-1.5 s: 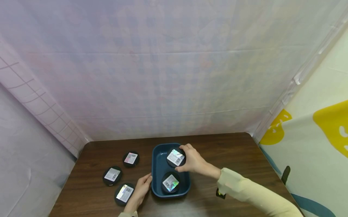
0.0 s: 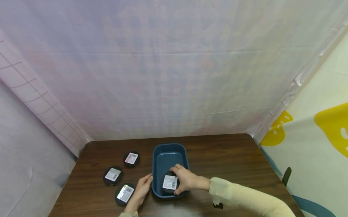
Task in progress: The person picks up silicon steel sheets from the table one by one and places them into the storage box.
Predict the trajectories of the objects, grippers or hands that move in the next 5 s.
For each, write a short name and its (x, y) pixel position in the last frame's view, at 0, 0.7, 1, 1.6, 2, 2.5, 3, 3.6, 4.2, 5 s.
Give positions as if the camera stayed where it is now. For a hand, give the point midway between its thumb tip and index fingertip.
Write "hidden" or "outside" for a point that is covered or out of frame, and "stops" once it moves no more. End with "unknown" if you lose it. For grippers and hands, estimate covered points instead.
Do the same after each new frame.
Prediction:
right hand: (171, 182) (171, 182) (171, 182) (171, 182) (171, 182) (171, 182) (171, 181) (174, 171) (178, 169) (183, 165)

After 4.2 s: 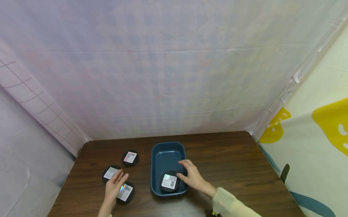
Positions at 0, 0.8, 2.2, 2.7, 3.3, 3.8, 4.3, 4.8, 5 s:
black round steel disc with label: (111, 174) (111, 174) (112, 174) (112, 173) (113, 172) (112, 172) (115, 161) (130, 146) (139, 140)
left hand: (123, 172) (104, 172) (106, 171) (109, 170) (112, 172) (110, 171) (114, 160) (129, 144) (138, 138)

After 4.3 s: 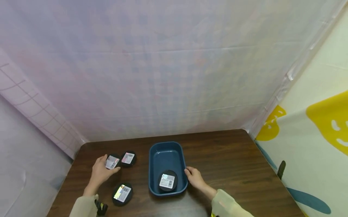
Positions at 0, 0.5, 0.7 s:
black round steel disc with label: (113, 162) (127, 146) (136, 140)
left hand: (111, 161) (126, 144) (135, 139)

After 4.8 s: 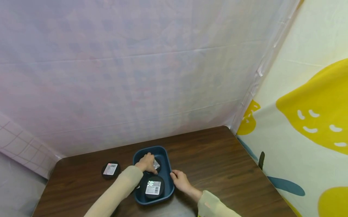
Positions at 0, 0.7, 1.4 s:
left hand: (154, 168) (154, 169) (144, 156)

